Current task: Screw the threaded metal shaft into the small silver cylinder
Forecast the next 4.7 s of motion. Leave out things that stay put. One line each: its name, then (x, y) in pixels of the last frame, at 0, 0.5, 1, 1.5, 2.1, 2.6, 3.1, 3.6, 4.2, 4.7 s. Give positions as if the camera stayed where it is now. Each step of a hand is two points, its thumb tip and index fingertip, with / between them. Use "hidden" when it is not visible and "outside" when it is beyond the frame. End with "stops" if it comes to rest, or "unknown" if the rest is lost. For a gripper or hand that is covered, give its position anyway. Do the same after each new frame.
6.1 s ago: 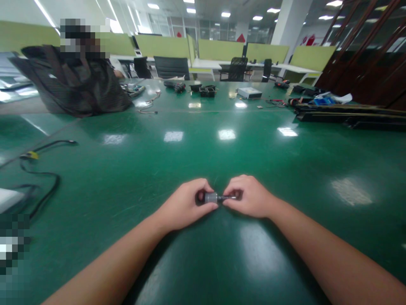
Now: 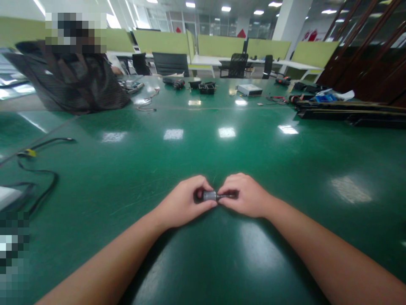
right hand: (220, 201)/(218, 199) (222, 201)/(219, 200) (224, 201)/(221, 200) (231, 200)/(229, 199) (231, 200)/(230, 198) (222, 201)/(219, 199) (220, 201)/(219, 200) (223, 201)/(221, 200) (225, 202)/(223, 200) (231, 200)/(229, 199)

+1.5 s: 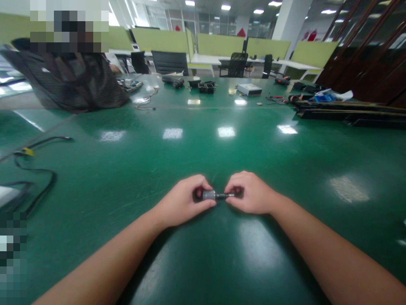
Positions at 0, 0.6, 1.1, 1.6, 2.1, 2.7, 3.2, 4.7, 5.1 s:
right hand: (229, 200)/(228, 198) (230, 199)/(229, 198) (221, 200)/(218, 198) (219, 200)/(218, 199) (222, 200)/(220, 199) (224, 201)/(222, 200) (230, 199)/(228, 198) (220, 202)/(218, 198) (220, 201)/(218, 198)

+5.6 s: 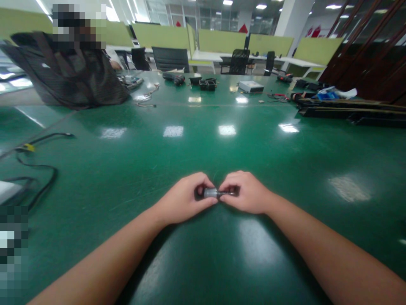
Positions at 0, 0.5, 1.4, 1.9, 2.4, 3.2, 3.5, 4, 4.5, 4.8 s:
right hand: (222, 198)/(220, 196) (224, 198)/(222, 196) (225, 199)/(225, 196) (234, 197)/(234, 195) (238, 196)/(238, 194) (220, 198)/(219, 195) (220, 198)/(219, 196) (222, 199)/(221, 196) (225, 199)/(222, 196) (226, 199)/(224, 197)

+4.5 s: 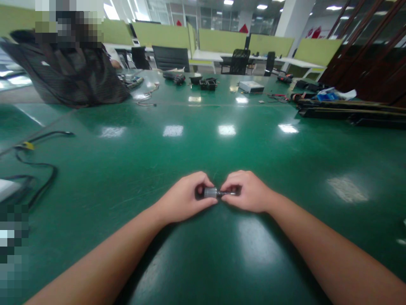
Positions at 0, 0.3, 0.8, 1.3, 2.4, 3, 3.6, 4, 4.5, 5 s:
right hand: (224, 198)/(222, 196) (225, 198)/(224, 196) (228, 199)/(227, 195) (228, 198)/(229, 195) (238, 194)/(238, 192) (221, 198)/(218, 194) (219, 198)/(217, 195) (221, 200)/(218, 196) (223, 198)/(220, 197) (225, 198)/(221, 197)

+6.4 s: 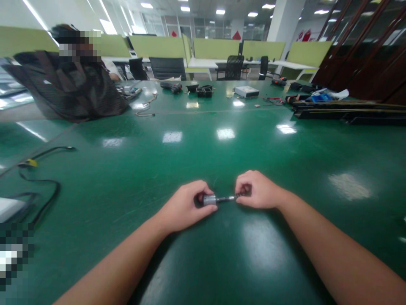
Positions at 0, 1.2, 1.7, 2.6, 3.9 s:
right hand: (238, 201)/(239, 199) (220, 206)/(218, 202) (221, 206)/(220, 203) (221, 206)/(221, 203) (231, 203)/(233, 201)

